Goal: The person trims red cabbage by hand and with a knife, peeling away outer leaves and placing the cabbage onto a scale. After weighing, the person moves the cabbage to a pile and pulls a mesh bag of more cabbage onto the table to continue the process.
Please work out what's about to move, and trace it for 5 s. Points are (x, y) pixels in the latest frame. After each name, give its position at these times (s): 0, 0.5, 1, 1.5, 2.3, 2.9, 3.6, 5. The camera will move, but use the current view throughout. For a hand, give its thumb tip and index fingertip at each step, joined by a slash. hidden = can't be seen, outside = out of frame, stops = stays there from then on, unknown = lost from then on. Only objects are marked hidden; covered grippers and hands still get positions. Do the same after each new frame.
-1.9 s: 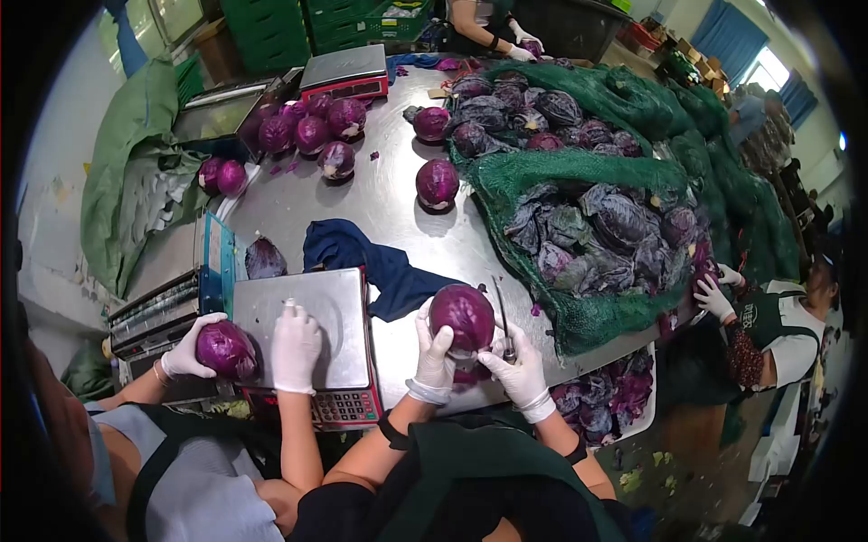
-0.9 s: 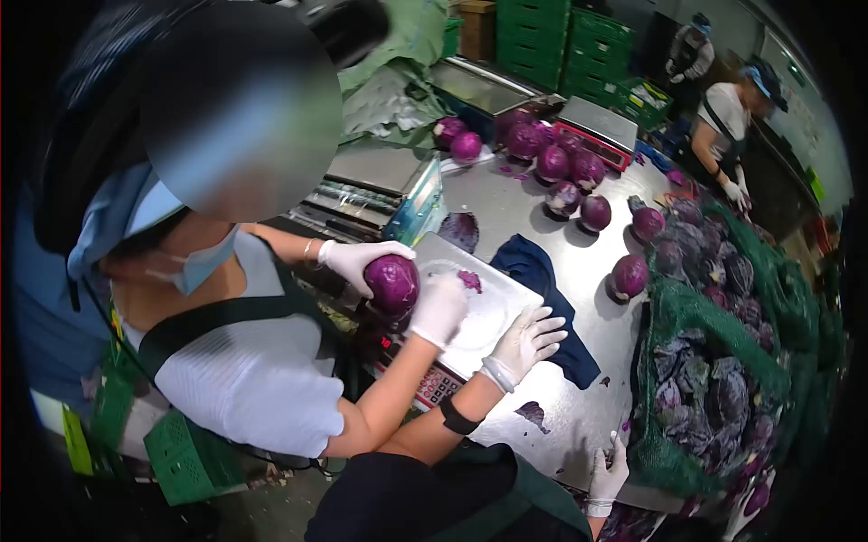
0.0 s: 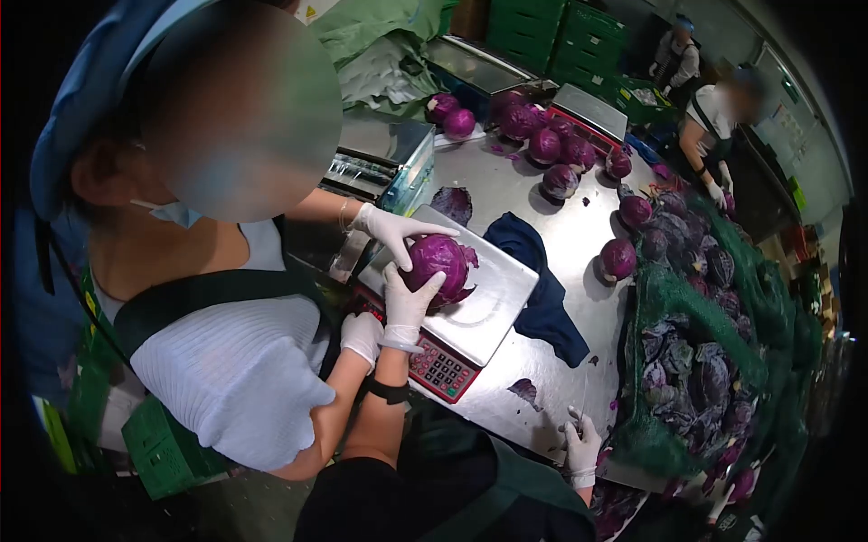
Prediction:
trimmed red cabbage: (437, 268) (550, 334) (592, 363) (610, 372) (607, 396) (595, 406) (587, 372) (589, 408)
curved knife with wooden handle: (575, 420) (582, 392) (642, 436) (607, 431) (604, 414) (712, 451) (643, 449) (590, 412)
left hand: (441, 275)/(407, 255) (550, 368)/(529, 305) (582, 350)/(586, 350) (607, 354)/(607, 361) (585, 374)/(598, 402) (590, 384)/(599, 380) (577, 357)/(602, 379) (579, 429)/(592, 384)
right hand: (567, 426)/(573, 410) (571, 396)/(577, 374) (623, 432)/(624, 424) (596, 440)/(605, 428) (598, 427)/(630, 401) (709, 452)/(713, 437) (625, 461)/(624, 464) (586, 428)/(587, 427)

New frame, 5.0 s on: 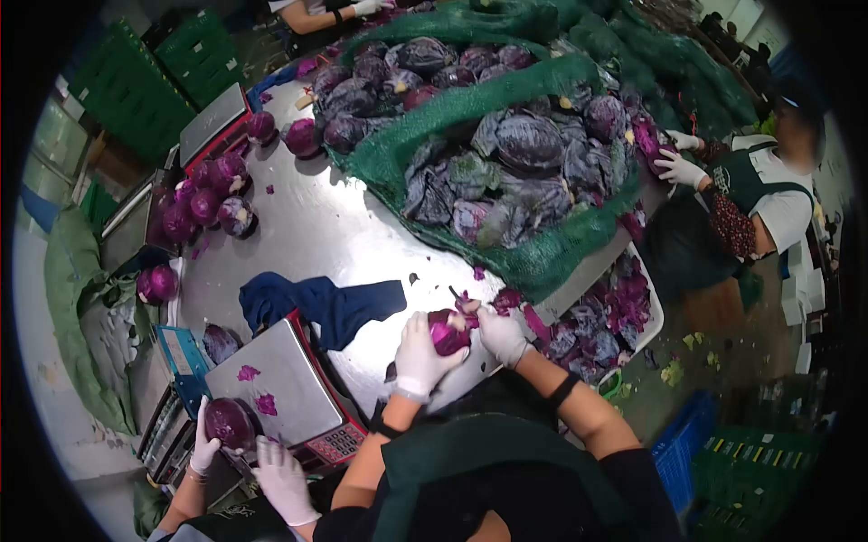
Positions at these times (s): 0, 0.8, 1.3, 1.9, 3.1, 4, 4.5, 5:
trimmed red cabbage: (445, 333) (423, 348) (438, 353) (429, 363) (420, 381) (416, 396) (400, 375) (396, 373)
curved knife with wooden handle: (468, 309) (432, 340) (454, 319) (440, 354) (471, 285) (461, 308) (445, 361) (450, 357)
left hand: (461, 354)/(422, 315) (445, 368)/(410, 327) (446, 384)/(410, 330) (441, 387)/(401, 344) (433, 404)/(399, 352) (428, 422)/(391, 374) (423, 401)/(367, 359) (423, 397)/(354, 355)
right hand: (482, 321)/(483, 318) (446, 348)/(437, 322) (455, 316)/(456, 309) (445, 367)/(444, 340) (443, 306)/(446, 298) (469, 319)/(471, 298) (436, 387)/(437, 363) (427, 374)/(434, 350)

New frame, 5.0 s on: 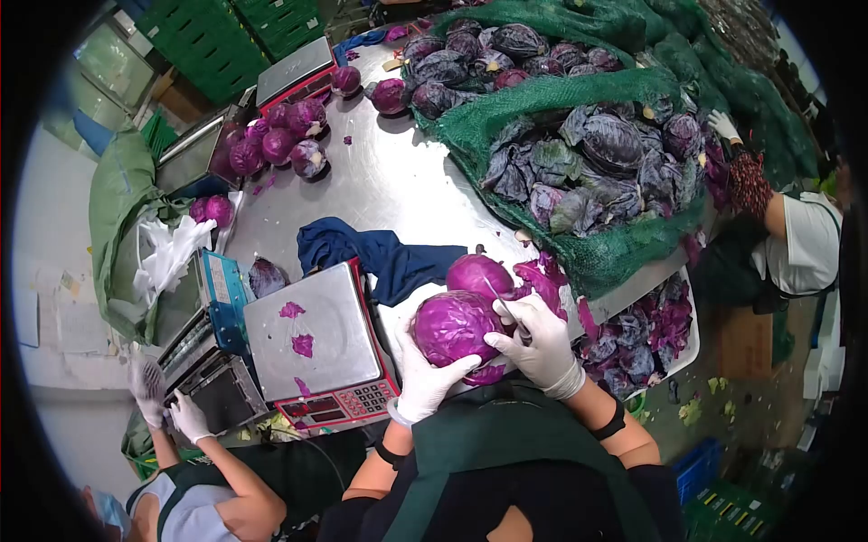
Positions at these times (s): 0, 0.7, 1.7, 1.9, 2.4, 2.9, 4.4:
trimmed red cabbage: (457, 331) (463, 340) (455, 323) (453, 324) (449, 330) (440, 337) (446, 358)
curved knife with wooden handle: (517, 322) (532, 310) (520, 342) (498, 349) (537, 324) (672, 308) (559, 274)
left hand: (477, 361)/(416, 306) (478, 375)/(429, 301) (444, 355)/(423, 302) (451, 356)/(420, 305) (463, 370)/(405, 306) (459, 372)/(401, 308) (426, 330)/(481, 318)
right hand: (490, 335)/(503, 313) (511, 344)/(512, 339) (489, 370)/(512, 325) (490, 354)/(498, 320) (515, 336)/(513, 329) (620, 307)/(607, 316) (551, 295)/(558, 264)

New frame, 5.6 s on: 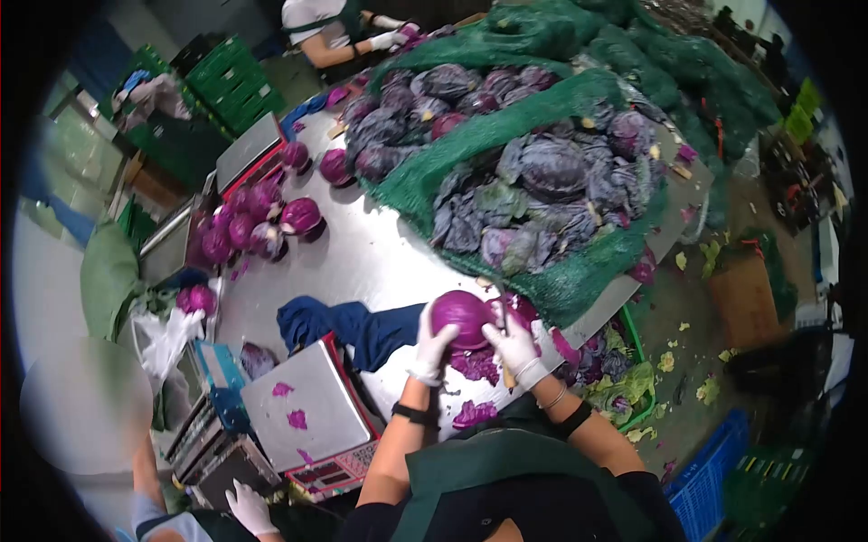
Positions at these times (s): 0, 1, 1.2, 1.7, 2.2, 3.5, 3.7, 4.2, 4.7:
trimmed red cabbage: (461, 318) (269, 438) stops
curved knife with wooden handle: (505, 332) (566, 385) (621, 391) (629, 398) (647, 338) hidden hidden hidden (603, 279)
green mesh bag of cabbages: (540, 196) (540, 196) (540, 196) (540, 196) (540, 196) (547, 185) (550, 181) (556, 186) (556, 186)
red cabbage with dark outer leaves: hidden hidden hidden hidden (530, 256) (530, 256) (530, 256) (562, 255) (564, 309)
bunch of purple cabbage leaves: (488, 352) (501, 357) (518, 367) (532, 369) (549, 371) (550, 341) (550, 341) hidden hidden
left hand: (452, 327)/(440, 300) (509, 401)/(504, 364) (561, 408)/(561, 380) (666, 438)/(645, 410) (511, 375)/(505, 340) (507, 298)/(491, 285) (537, 301)/(514, 279) (579, 266)/(558, 232) (575, 347)/(571, 322)
right hand: (485, 325)/(491, 305) (568, 380)/(560, 374) (630, 371)/(620, 354) (636, 386)/(624, 380) (647, 318)/(642, 307) (556, 285)/(565, 273) (576, 282)/(576, 273) (602, 318)/(597, 306) (592, 297)/(597, 267)

